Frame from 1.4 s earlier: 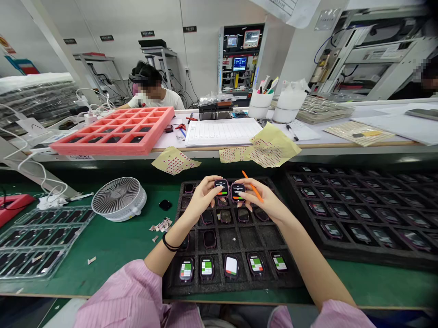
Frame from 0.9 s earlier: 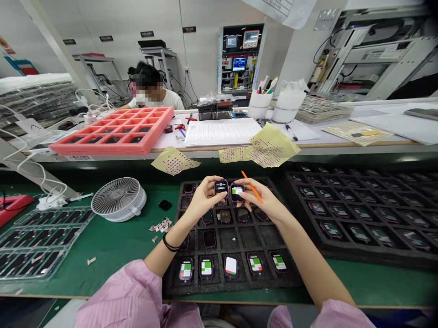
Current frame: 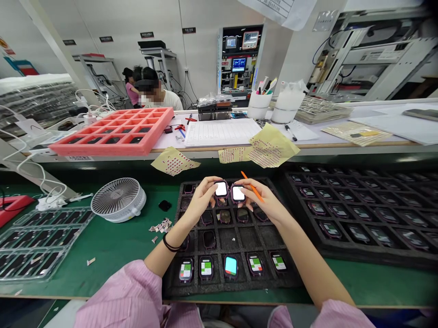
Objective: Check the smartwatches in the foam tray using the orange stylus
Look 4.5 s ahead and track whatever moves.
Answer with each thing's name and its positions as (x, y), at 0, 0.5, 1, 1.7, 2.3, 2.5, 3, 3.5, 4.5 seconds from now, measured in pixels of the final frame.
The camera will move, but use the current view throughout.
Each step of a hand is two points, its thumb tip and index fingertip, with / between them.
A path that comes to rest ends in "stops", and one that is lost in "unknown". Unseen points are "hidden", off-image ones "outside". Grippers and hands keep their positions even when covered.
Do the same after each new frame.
purple smartwatch: (238, 193) (239, 194) (240, 194) (240, 191) (241, 193) (239, 192) (246, 197) (240, 191) (242, 189)
left hand: (220, 184)/(222, 181) (222, 185)/(221, 180) (220, 183)/(221, 182) (223, 187)/(220, 179) (227, 190)/(222, 184) (230, 194)/(223, 182) (224, 185)/(219, 188) (221, 184)/(220, 184) (227, 192)/(220, 179)
right hand: (239, 189)/(235, 185) (238, 190)/(235, 186) (239, 189)/(236, 186) (239, 191)/(237, 184) (238, 194)/(237, 187) (237, 200)/(236, 185) (239, 189)/(242, 191) (239, 199)/(237, 183) (241, 192)/(238, 181)

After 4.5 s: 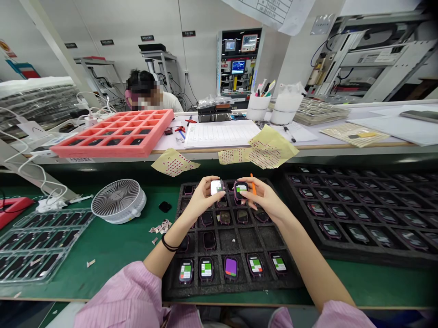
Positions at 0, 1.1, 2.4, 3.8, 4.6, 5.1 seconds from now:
orange stylus: (254, 186) hidden hidden (245, 204) (278, 202) (283, 209)
purple smartwatch: (217, 188) (221, 189) (223, 195) (227, 207) stops
purple smartwatch: (242, 190) (234, 197) (232, 200) stops
left hand: (226, 193)/(220, 180) (230, 200)/(224, 180) (228, 202)/(226, 187) (234, 213)/(237, 191) (229, 211)/(231, 188) (231, 214)/(232, 190)
right hand: (240, 193)/(238, 182) (236, 188)/(228, 188) (231, 193)/(225, 189) (232, 208)/(226, 195) (289, 189)/(258, 202) (285, 197)/(254, 205)

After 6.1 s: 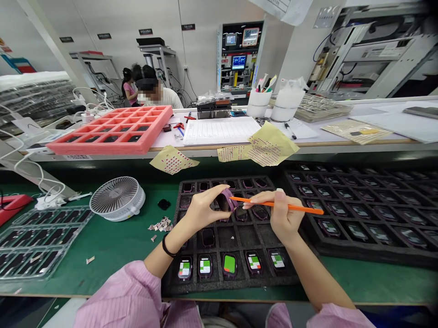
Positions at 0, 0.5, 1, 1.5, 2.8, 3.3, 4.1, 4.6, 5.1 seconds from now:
orange stylus: (276, 205) (243, 194) (248, 191) (248, 190) (256, 208) (260, 213) (256, 216) (271, 226) (302, 219)
purple smartwatch: (225, 201) (220, 199) (220, 194) (220, 186) (228, 236) stops
purple smartwatch: (230, 199) (226, 197) (229, 193) (233, 193) (228, 196) (226, 198) (234, 204) (250, 216) (250, 228)
left hand: (230, 210)/(231, 188) (227, 205)/(229, 189) (230, 204)/(229, 184) (225, 197)/(217, 177) (232, 201)/(233, 189) (233, 207)/(232, 189) (233, 208)/(241, 202) (249, 220)/(249, 216) (255, 245)/(253, 232)
right hand: (276, 195)/(252, 204) (225, 204)/(240, 202) (232, 197)/(247, 201) (233, 194)/(247, 199) (227, 217)/(233, 202) (236, 212)/(232, 203) (235, 216)/(238, 198) (253, 223)/(252, 211) (288, 224)/(287, 225)

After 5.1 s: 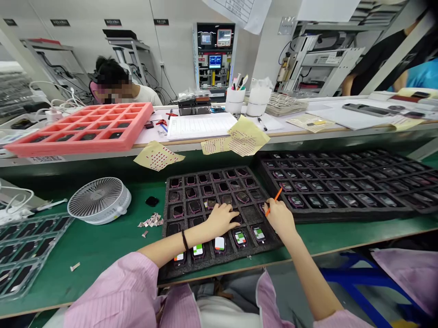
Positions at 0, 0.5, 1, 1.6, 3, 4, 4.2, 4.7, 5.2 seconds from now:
orange stylus: (276, 198) (274, 199) (266, 190) (252, 174) (235, 166) stops
purple smartwatch: (234, 207) (235, 216) stops
purple smartwatch: (179, 256) (178, 256) (181, 240) (212, 224) (208, 179) stops
purple smartwatch: (265, 208) (265, 208) (267, 199) (242, 179) (223, 170) stops
left hand: (239, 224)/(237, 214) (177, 263)/(181, 251) (184, 250)/(189, 231) (213, 232)/(220, 219) (210, 176)/(214, 170) (215, 182)/(213, 169) (215, 187)/(213, 169) (213, 179)/(211, 167) (210, 175)/(212, 169)
right hand: (265, 204)/(264, 204) (263, 202)/(262, 204) (267, 193)/(263, 193) (236, 191)/(235, 172) (226, 169)/(221, 163) (226, 166)/(222, 164) (227, 166)/(223, 164) (224, 175)/(220, 164) (223, 172)/(220, 166)

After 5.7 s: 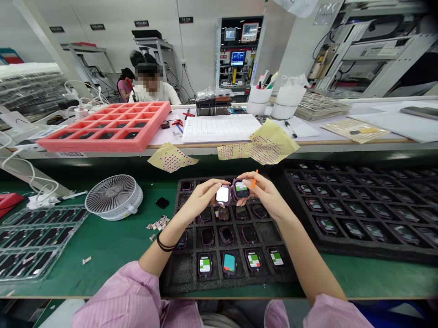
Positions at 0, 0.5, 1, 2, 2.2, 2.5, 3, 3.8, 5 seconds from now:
left hand: (223, 184)/(230, 185) (228, 192)/(229, 180) (228, 190)/(230, 181) (224, 185)/(230, 184) (224, 186)/(229, 181) (228, 195)/(228, 178) (228, 190)/(230, 186) stops

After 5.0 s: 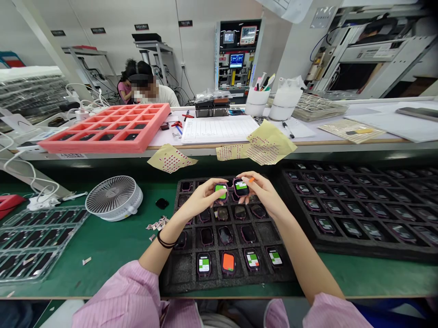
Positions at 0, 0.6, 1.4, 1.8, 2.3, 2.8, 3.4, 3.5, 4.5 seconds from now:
orange stylus: (249, 179) (244, 183) (241, 194) (238, 195) (238, 192) (280, 193) (279, 195) (280, 195) (275, 200)
purple smartwatch: (220, 191) (222, 191) (224, 199) (223, 200) (225, 201) (219, 196) stops
purple smartwatch: (241, 188) (235, 190) (234, 196) (232, 198) (233, 198) (228, 194) (229, 196) stops
left hand: (228, 190)/(229, 183) (231, 203)/(229, 182) (237, 208)/(236, 188) (234, 209)/(237, 189) (235, 208)/(238, 191) (233, 207)/(230, 184) stops
right hand: (241, 178)/(237, 179) (236, 182)/(231, 182) (233, 200)/(221, 189) (228, 203)/(220, 190) (225, 208)/(221, 192) (290, 187)/(264, 200) (289, 188)/(262, 201) (289, 189)/(261, 202) (272, 192)/(257, 206)

